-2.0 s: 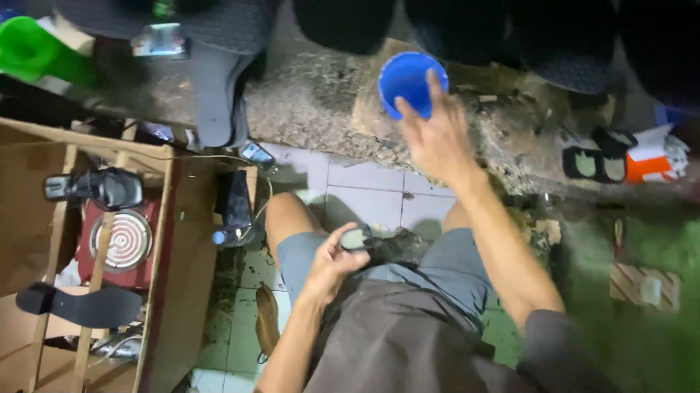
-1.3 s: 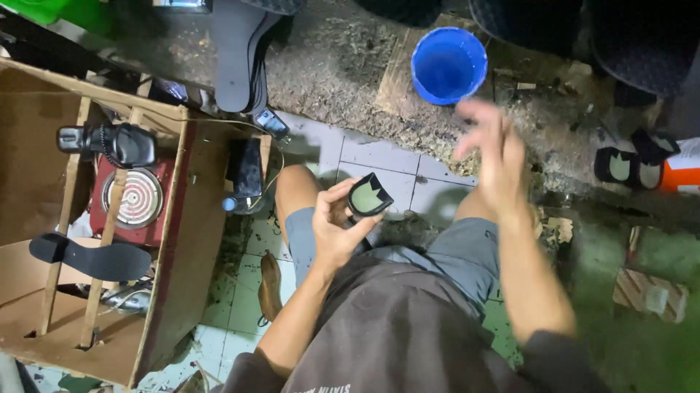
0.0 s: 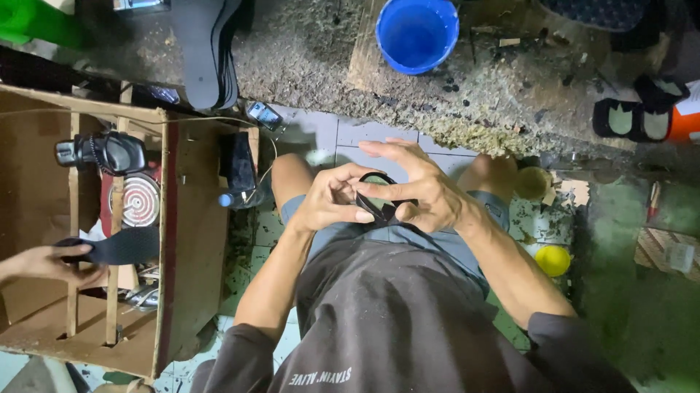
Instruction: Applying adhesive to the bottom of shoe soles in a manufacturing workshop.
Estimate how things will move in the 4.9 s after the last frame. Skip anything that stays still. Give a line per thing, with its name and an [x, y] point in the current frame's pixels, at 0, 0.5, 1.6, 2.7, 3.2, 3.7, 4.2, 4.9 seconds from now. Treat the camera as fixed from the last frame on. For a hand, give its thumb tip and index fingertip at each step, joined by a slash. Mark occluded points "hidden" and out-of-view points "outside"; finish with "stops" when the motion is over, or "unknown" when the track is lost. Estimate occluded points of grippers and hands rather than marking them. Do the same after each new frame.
black heel block with pale green inset: [376, 195] [357, 168] [360, 183] [431, 190] [461, 176] [424, 185] [425, 186] [416, 185]
flat black shoe sole: [200, 44] [200, 44] [200, 44] [195, 43] [431, 219] [440, 208] [439, 209] [430, 206]
left hand: [370, 218]/[377, 174] [334, 159]/[366, 156] [339, 164]/[366, 169] [221, 127]/[224, 102] [402, 164]/[412, 164] [431, 201]/[421, 163] [428, 198]/[422, 169] [427, 193]/[421, 183]
right hand: [406, 224]/[360, 197] [437, 229]/[378, 209] [395, 218]/[385, 169] [427, 211]/[462, 153] [462, 195]/[499, 151] [419, 201]/[464, 181] [429, 200]/[460, 176] [415, 201]/[448, 180]

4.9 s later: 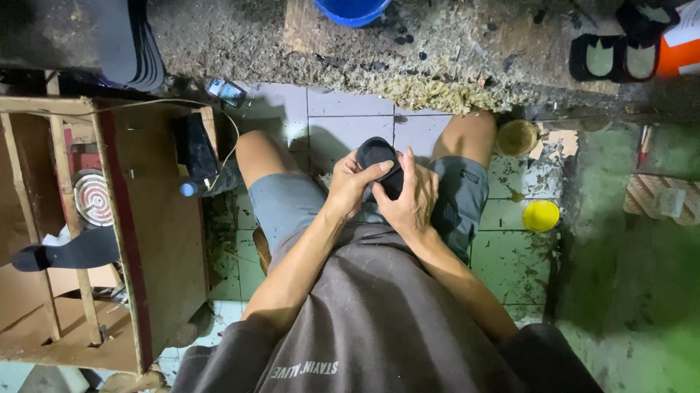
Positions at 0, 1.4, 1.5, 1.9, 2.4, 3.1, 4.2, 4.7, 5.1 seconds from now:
black heel block with pale green inset: [377, 158] [369, 153] [374, 152] [379, 153] [398, 145] [385, 157] [545, 131] hidden hidden
flat black shoe sole: [392, 181] [390, 190] [394, 191] [396, 190] [413, 185] [398, 183] [620, 192] hidden hidden
left hand: [391, 166]/[384, 155] [375, 155]/[372, 152] [376, 147]/[374, 146] [338, 124]/[378, 132] [406, 155]/[402, 134] [398, 167]/[390, 159] [386, 167]/[391, 118] [369, 195]/[376, 182] [341, 187]/[344, 174]
right hand: [379, 176]/[408, 151] [398, 186]/[417, 151] [403, 182]/[419, 149] [404, 181]/[424, 149] [399, 179]/[448, 142] [395, 167]/[419, 143] [528, 210]/[653, 135] unknown

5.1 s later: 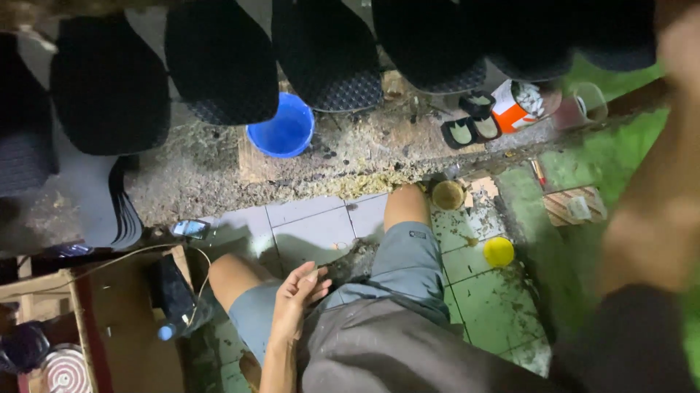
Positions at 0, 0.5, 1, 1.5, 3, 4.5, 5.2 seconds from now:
black heel block with pale green inset: [458, 132] [458, 132] [410, 173] [319, 286] [295, 250] [304, 258] [304, 258]
left hand: [315, 277]/[315, 265] [313, 272]/[313, 261] [339, 261]/[363, 267] [300, 288]/[325, 281] [315, 264]/[274, 247] [282, 249]/[311, 252] [283, 243]/[305, 247]

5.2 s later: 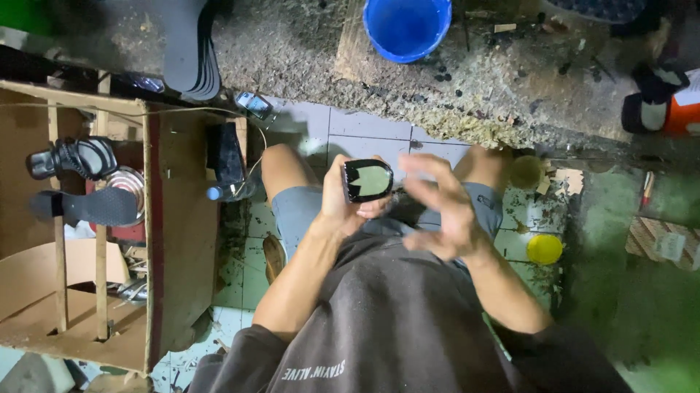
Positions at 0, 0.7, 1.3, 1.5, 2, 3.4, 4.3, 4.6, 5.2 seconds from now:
black heel block with pale green inset: [367, 180] [426, 181] [465, 176] [464, 181] [414, 181] [405, 181] [400, 183] [397, 180] [403, 179]
flat black shoe sole: [183, 38] [160, 22] [405, 201] [435, 215] [451, 207] [434, 202] [426, 203] [426, 205] [449, 217]
left hand: [356, 157]/[376, 170] [195, 115]/[184, 71] [349, 171]/[349, 160] [389, 162]/[396, 160] [419, 198]/[407, 157] [414, 190]/[407, 178] [408, 189]/[401, 180] [397, 185]/[395, 173] [408, 188]/[403, 170]
right hand: [397, 243]/[400, 178] [427, 204]/[467, 133] [488, 197]/[489, 138] [484, 200]/[487, 145] [412, 198]/[458, 174] [408, 198]/[439, 175] [399, 198]/[428, 177] [415, 205]/[442, 180] [441, 186]/[457, 162]

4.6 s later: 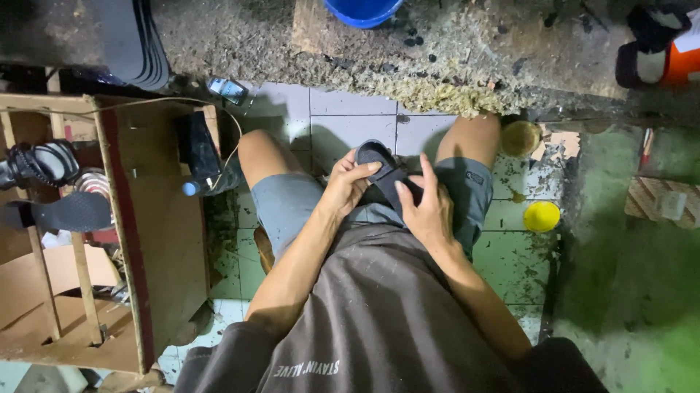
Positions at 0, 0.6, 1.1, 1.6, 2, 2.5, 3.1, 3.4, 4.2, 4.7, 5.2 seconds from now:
black heel block with pale green inset: [375, 160] [383, 159] [383, 162] [393, 165] [404, 171] [389, 169] [399, 175] [410, 191] [371, 179] [353, 180] [378, 165]
flat black shoe sole: [397, 189] [415, 200] [413, 201] [421, 205] [429, 206] [423, 211] [422, 211] [419, 221] [398, 214] [379, 221] [420, 200]
left hand: [377, 165]/[374, 153] [388, 169]/[382, 149] [385, 168]/[382, 151] [400, 176]/[396, 154] [416, 186]/[413, 160] [399, 180]/[401, 151] [411, 194]/[407, 161] [420, 209]/[424, 177] [379, 199]/[372, 168] [372, 198]/[359, 163] [391, 178]/[378, 150]
right hand: [396, 187]/[421, 157] [421, 164]/[436, 136] [410, 166]/[426, 130] [416, 158]/[429, 123] [412, 143]/[417, 107] [483, 161]/[484, 100] [450, 253]/[496, 151] [458, 243]/[449, 133] [424, 145]/[438, 120] [462, 150]/[499, 105] [444, 197]/[476, 159]

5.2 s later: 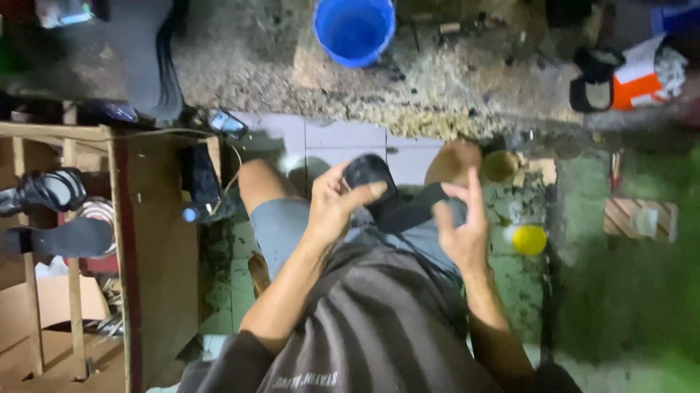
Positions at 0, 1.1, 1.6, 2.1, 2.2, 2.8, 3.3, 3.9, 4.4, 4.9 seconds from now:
black heel block with pale green inset: [369, 178] [393, 181] [417, 176] [400, 175] [390, 178] [386, 184] [384, 184] [406, 169] hidden hidden
flat black shoe sole: [408, 210] [412, 212] [432, 215] [415, 205] [405, 204] [398, 208] [396, 207] [421, 202] outside hidden
left hand: [381, 188]/[368, 165] [402, 190]/[391, 163] [420, 210]/[408, 148] [408, 186]/[403, 168] [395, 181]/[392, 174] [397, 193]/[389, 180] [394, 191]/[387, 175] [378, 180]/[379, 148] [365, 203]/[365, 197] [351, 191]/[354, 187]
right hand: [430, 208]/[456, 173] [390, 213]/[438, 181] [401, 220]/[462, 170] [395, 217]/[442, 167] [388, 217]/[425, 167] [386, 201]/[420, 171] [384, 201]/[419, 169] [405, 210]/[467, 159] outside unknown

